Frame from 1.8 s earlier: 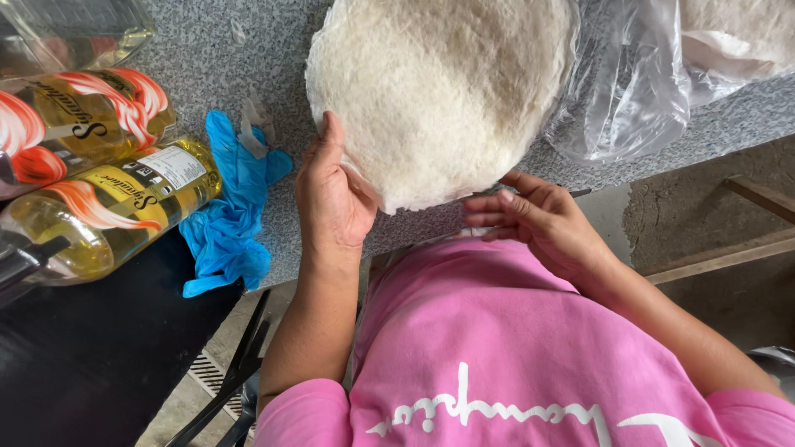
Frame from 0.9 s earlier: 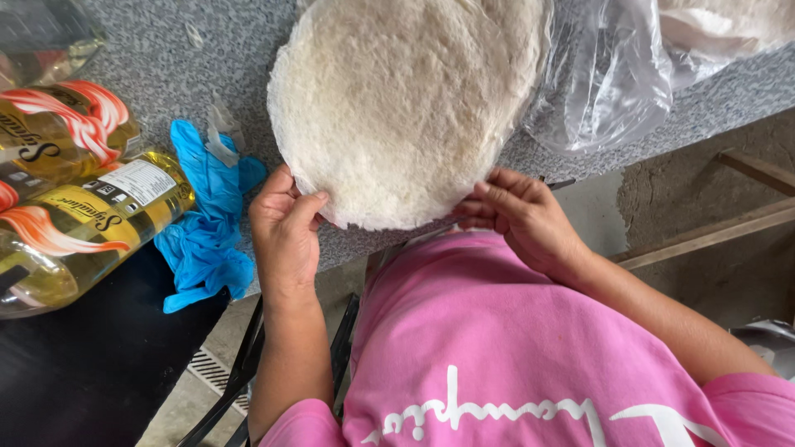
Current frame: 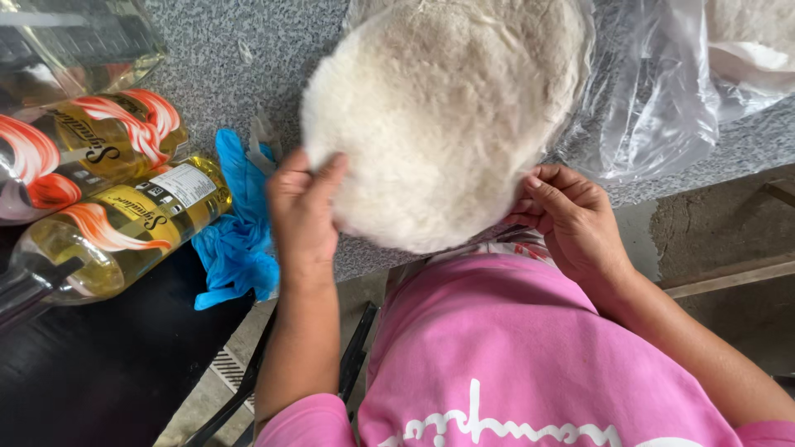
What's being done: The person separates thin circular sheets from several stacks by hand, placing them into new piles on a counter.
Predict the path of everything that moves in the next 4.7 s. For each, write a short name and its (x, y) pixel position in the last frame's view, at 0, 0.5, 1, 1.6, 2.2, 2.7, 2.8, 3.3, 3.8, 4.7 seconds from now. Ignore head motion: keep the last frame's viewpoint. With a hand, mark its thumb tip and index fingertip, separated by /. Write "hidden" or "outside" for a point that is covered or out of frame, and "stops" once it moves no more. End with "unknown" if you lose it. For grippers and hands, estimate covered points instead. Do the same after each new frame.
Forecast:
thin round wrapper sheet: (441, 124) (456, 127) (452, 132) (463, 138) (465, 139) (464, 136) (460, 136) stops
left hand: (340, 154)/(335, 136) (472, 221)/(489, 192) (368, 206)/(368, 195) (424, 234)/(430, 241) (427, 223)/(434, 229) (431, 224)/(434, 229) (434, 226)/(432, 231) (435, 229)/(435, 232) (438, 226)/(440, 227) (446, 229)/(441, 229)
right hand: (538, 178)/(525, 179) (585, 152)/(521, 153) (549, 181)/(540, 173) (496, 212)/(484, 215) (493, 239)/(514, 242) (464, 228)/(468, 223) (463, 228)/(467, 225) (464, 231)/(466, 227) (451, 240)/(458, 214) (449, 231)/(449, 213)

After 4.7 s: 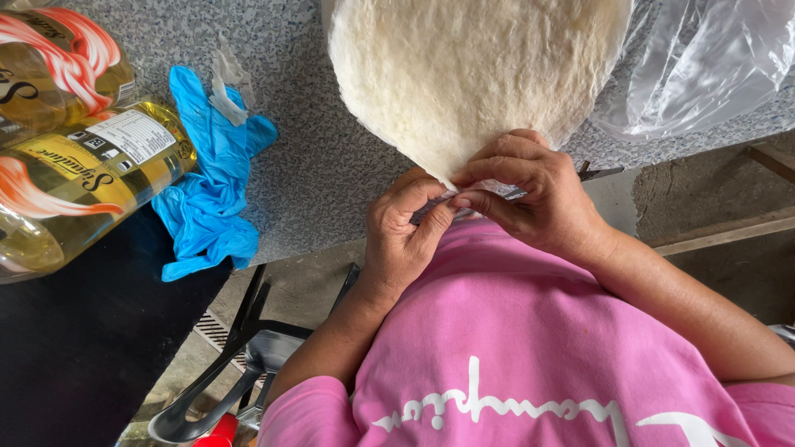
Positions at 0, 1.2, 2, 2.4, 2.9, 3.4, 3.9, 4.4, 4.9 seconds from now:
thin round wrapper sheet: (475, 81) (471, 89) (470, 86) (470, 78) (456, 75) (458, 75) (459, 69) stops
left hand: (457, 198)/(450, 198) (441, 204)/(443, 202) (450, 198)/(453, 197) (462, 192)/(462, 188) (462, 193)/(460, 187) (462, 191)/(462, 196) (468, 186)/(466, 179) (467, 189)/(463, 190) (473, 197)/(458, 196)
right hand: (461, 201)/(461, 180) (479, 196)/(483, 187) (478, 195)/(482, 186) (466, 205)/(474, 183) (474, 196)/(473, 182) (483, 182)/(484, 169) (482, 200)/(480, 176) (481, 192)/(481, 178) (481, 181)/(480, 173)

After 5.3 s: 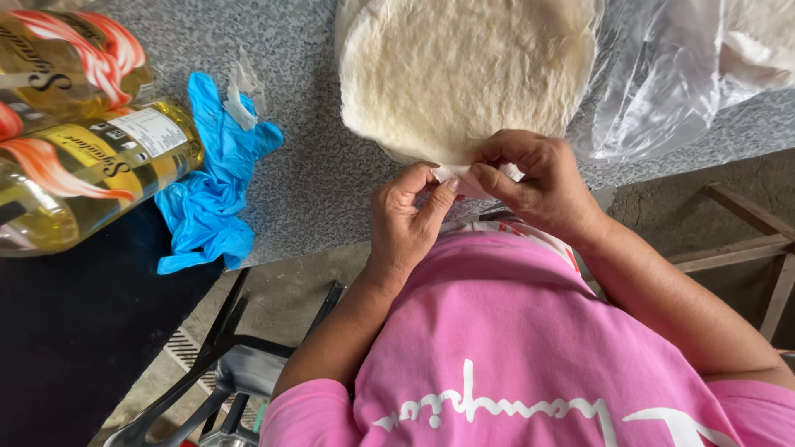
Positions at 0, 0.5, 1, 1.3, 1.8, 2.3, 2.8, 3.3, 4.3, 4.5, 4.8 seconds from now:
thin round wrapper sheet: (465, 77) (470, 83) (473, 129) (480, 137) (463, 126) (460, 134) (457, 124) (485, 134) (483, 116) (487, 113) (478, 152)
left hand: (456, 178)/(452, 185) (444, 186)/(440, 194) (429, 195)/(428, 196) (460, 223)/(439, 204) (428, 204)/(429, 207) (438, 198)/(411, 184) (410, 171)/(411, 172) (439, 199)/(439, 189) (430, 155)/(413, 149) (424, 127)/(415, 117) (441, 157)/(443, 143)
right hand: (474, 176)/(475, 167) (481, 164)/(487, 154) (484, 189)/(488, 179) (469, 198)/(468, 185) (466, 174)/(463, 168) (459, 178)/(454, 172) (464, 172)/(463, 164) (466, 162)/(459, 145) (491, 136)/(491, 128) (486, 137)/(480, 118) (484, 160)/(489, 123)

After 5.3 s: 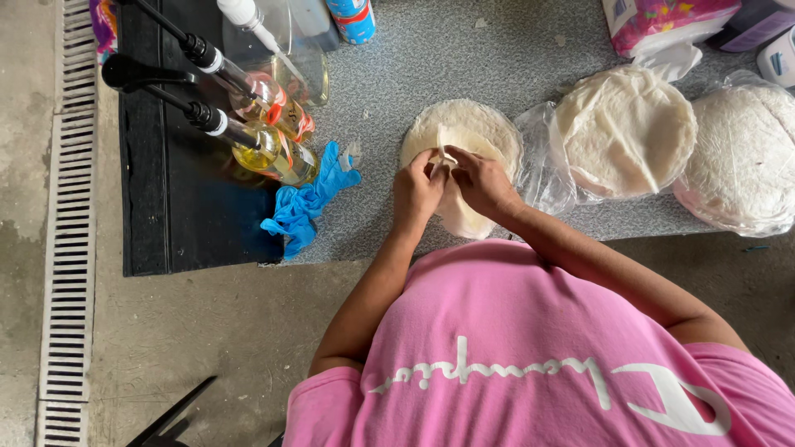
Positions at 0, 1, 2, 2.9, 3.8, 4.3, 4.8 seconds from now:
thin round wrapper sheet: (460, 174) (460, 166) (457, 170) (476, 167) (466, 189) (465, 186) (455, 190)
left hand: (443, 163)/(439, 151) (429, 181)/(431, 186) (429, 179)/(425, 179) (438, 176)/(426, 182) (431, 176)/(432, 178) (451, 160)/(439, 152) (424, 153)/(416, 168)
right hand: (457, 168)/(452, 146) (464, 157)/(462, 159) (444, 174)/(448, 156) (446, 177)/(447, 175) (463, 156)/(473, 159) (455, 158)/(460, 154) (463, 157)/(473, 166)

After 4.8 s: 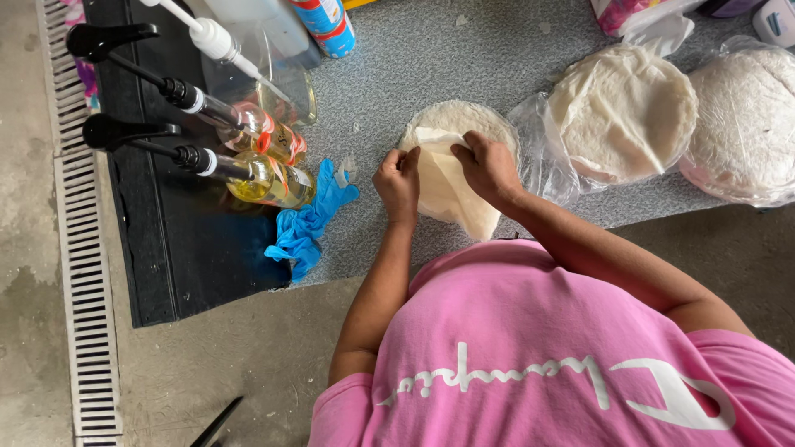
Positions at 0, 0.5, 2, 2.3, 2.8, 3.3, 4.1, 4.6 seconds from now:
thin round wrapper sheet: (452, 180) (451, 177) (430, 179) (418, 158) (448, 164) (425, 173) (412, 176) (404, 186)
left hand: (417, 148)/(411, 164) (439, 152)/(431, 149) (392, 159)/(387, 165) (384, 145)/(378, 149) (437, 143)/(432, 147) (393, 141)/(387, 149) (372, 157)/(367, 168) (360, 178)/(360, 189)
right hand: (456, 147)/(468, 154) (455, 144)/(458, 137) (480, 129)/(477, 140) (466, 121)/(461, 129) (475, 153)/(485, 123) (457, 169)/(467, 132) (454, 153)/(458, 116) (456, 153)/(460, 115)

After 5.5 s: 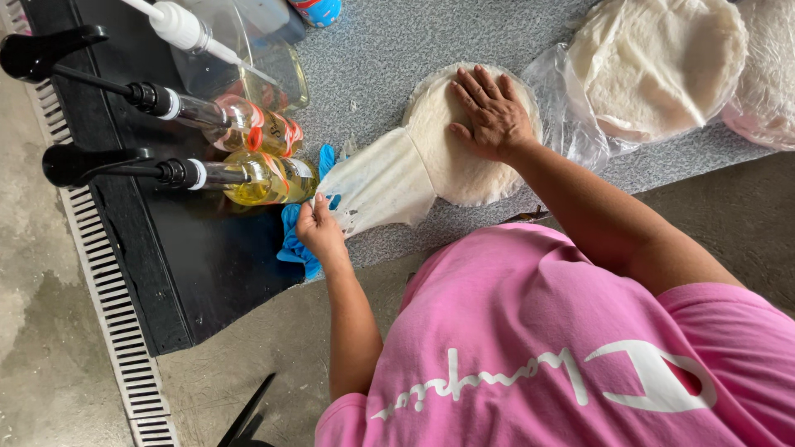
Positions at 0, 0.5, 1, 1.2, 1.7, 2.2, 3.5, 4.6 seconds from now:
thin round wrapper sheet: (376, 184) (358, 197) (303, 221) (379, 122) (551, 157) (637, 58) (607, 66) (607, 66)
thin round wrapper sheet: (470, 134) (470, 134) (470, 134) (470, 134) (470, 134) (470, 134) (425, 134) (449, 109)
left hand: (317, 195)/(325, 197) (294, 207)/(307, 215) (293, 184)/(291, 183) (438, 170)/(430, 161) (483, 156)/(474, 140) (556, 57)/(553, 39) (389, 149)/(371, 148) (448, 179)/(446, 173)
right hand: (452, 125)/(455, 80) (453, 126)/(456, 82) (460, 115)/(462, 80) (489, 110)/(456, 115) (583, 110)/(521, 110) (727, 31)/(648, 38) (497, 174)/(498, 152) (513, 162)/(507, 163)

